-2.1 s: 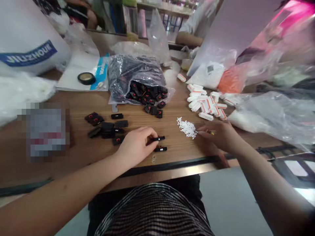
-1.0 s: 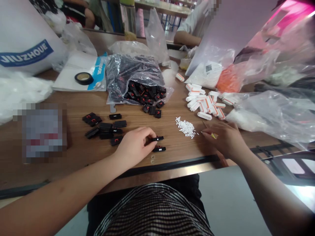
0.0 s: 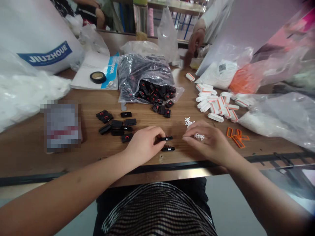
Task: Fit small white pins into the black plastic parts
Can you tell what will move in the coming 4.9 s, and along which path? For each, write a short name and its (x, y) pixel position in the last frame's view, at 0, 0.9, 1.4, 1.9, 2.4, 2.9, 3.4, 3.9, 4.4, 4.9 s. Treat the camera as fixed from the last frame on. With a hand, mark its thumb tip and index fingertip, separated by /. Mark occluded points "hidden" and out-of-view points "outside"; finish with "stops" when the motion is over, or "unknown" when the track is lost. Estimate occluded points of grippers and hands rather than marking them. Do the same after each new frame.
green-handled awl: (225, 139) (225, 139) (225, 139) (213, 134) (193, 127) (191, 130) (192, 131) (190, 133) (194, 134) (194, 135)
right hand: (188, 136)/(188, 139) (170, 141)/(165, 142) (231, 133)/(219, 129) unknown

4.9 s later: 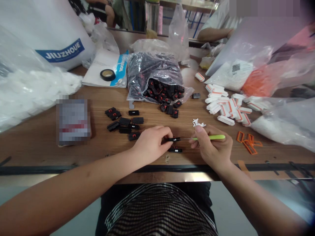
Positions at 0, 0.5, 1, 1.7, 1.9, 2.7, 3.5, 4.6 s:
green-handled awl: (208, 138) (206, 139) (219, 136) (210, 150) (211, 150) (208, 153) (213, 151) (269, 125)
black plastic part: (174, 140) (174, 139) (142, 121) (131, 126) (131, 126) (131, 126) (131, 126) hidden
black plastic part: (176, 150) (176, 150) (176, 150) (175, 148) (175, 148) (175, 147) (175, 147) (137, 127)
left hand: (171, 142)/(171, 141) (171, 143)/(170, 141) (145, 124)/(144, 121) (172, 151)/(173, 149) (171, 151)/(173, 149) (171, 151)/(173, 149) (171, 150)/(173, 149) (144, 127)/(141, 121)
right hand: (196, 128)/(194, 141) (193, 130)/(192, 142) (211, 124)/(204, 136) (195, 139)/(195, 152) (197, 139)/(196, 152) (192, 143)/(193, 155) (200, 140)/(196, 152) (262, 112)/(246, 117)

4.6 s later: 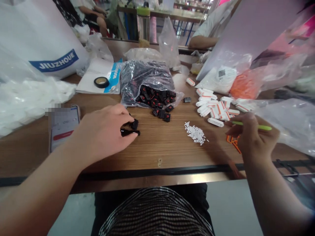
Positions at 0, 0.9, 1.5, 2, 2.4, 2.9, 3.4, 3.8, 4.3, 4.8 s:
green-handled awl: (249, 125) (213, 126) (186, 126) (235, 134) (213, 141) (216, 142) stops
black plastic part: hidden hidden (159, 122) (159, 122) (159, 122) (162, 127) (164, 149) (169, 152) (170, 151) (167, 151)
black plastic part: (126, 117) (126, 117) (126, 117) (125, 115) (112, 105) stops
black plastic part: (188, 100) (176, 114) (166, 126) hidden hidden hidden hidden hidden hidden hidden
left hand: (136, 132)/(133, 126) (160, 146)/(156, 148) (158, 144)/(155, 140) (141, 129)/(140, 128) (144, 126)/(144, 126) (158, 134)/(157, 129) (164, 152)/(168, 148) (168, 155)/(171, 150) (169, 154)/(173, 148) (167, 155)/(168, 151)

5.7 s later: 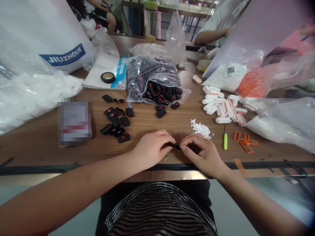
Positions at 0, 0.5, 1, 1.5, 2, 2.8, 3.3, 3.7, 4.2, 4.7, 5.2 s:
left hand: (171, 148)/(176, 144) (175, 153)/(175, 146) (173, 149)/(177, 146) (171, 149)/(173, 147) (171, 148)/(174, 147) stops
right hand: (182, 147)/(182, 150) (180, 148)/(180, 151) (180, 145)/(178, 146) (179, 147)/(177, 148) (178, 149)/(174, 147) (177, 150)/(175, 146) (177, 150)/(173, 147) (219, 134)/(218, 135) (215, 134)/(216, 137) (206, 135)/(207, 137) (179, 143)/(178, 145)

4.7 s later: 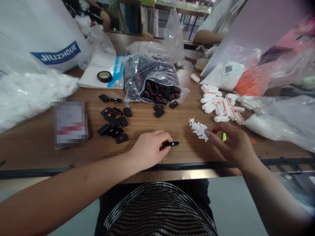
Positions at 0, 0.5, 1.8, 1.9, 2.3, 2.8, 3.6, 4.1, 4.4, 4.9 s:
green-handled awl: (224, 136) (224, 136) (224, 136) (224, 136) (224, 136) (219, 134) (203, 138) stops
right hand: (204, 134)/(205, 136) (177, 142)/(177, 145) (178, 148)/(171, 145) (180, 147)/(174, 144) (231, 139)/(220, 137) (221, 133)/(215, 134) (195, 129)/(193, 140) stops

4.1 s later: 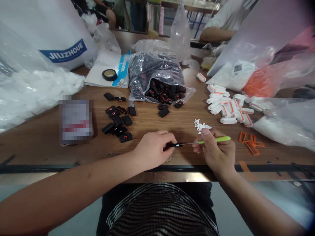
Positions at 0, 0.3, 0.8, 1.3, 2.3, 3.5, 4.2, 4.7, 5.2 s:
green-handled awl: (211, 140) (211, 140) (210, 141) (215, 145) (209, 144) (228, 150) (286, 147) (236, 144) (236, 144)
black plastic part: (176, 145) (176, 145) (176, 145) (176, 145) (176, 145) hidden (141, 119) stops
black plastic part: (164, 112) (164, 112) (164, 112) (164, 112) (164, 112) (164, 112) (173, 133) (172, 137) (171, 139)
left hand: (172, 148)/(175, 147) (171, 148)/(175, 147) (172, 147)/(175, 146) (171, 148)/(175, 147) (171, 148)/(175, 147) (149, 115)/(149, 108) (173, 138)/(181, 128) (175, 145)/(174, 137) (173, 143)/(171, 140)
right hand: (203, 130)/(199, 143) (203, 130)/(199, 143) (200, 131)/(197, 143) (204, 133)/(198, 146) (200, 134)/(196, 147) (221, 138)/(212, 149) (264, 129)/(250, 136) (217, 147)/(220, 136) (224, 141)/(222, 136)

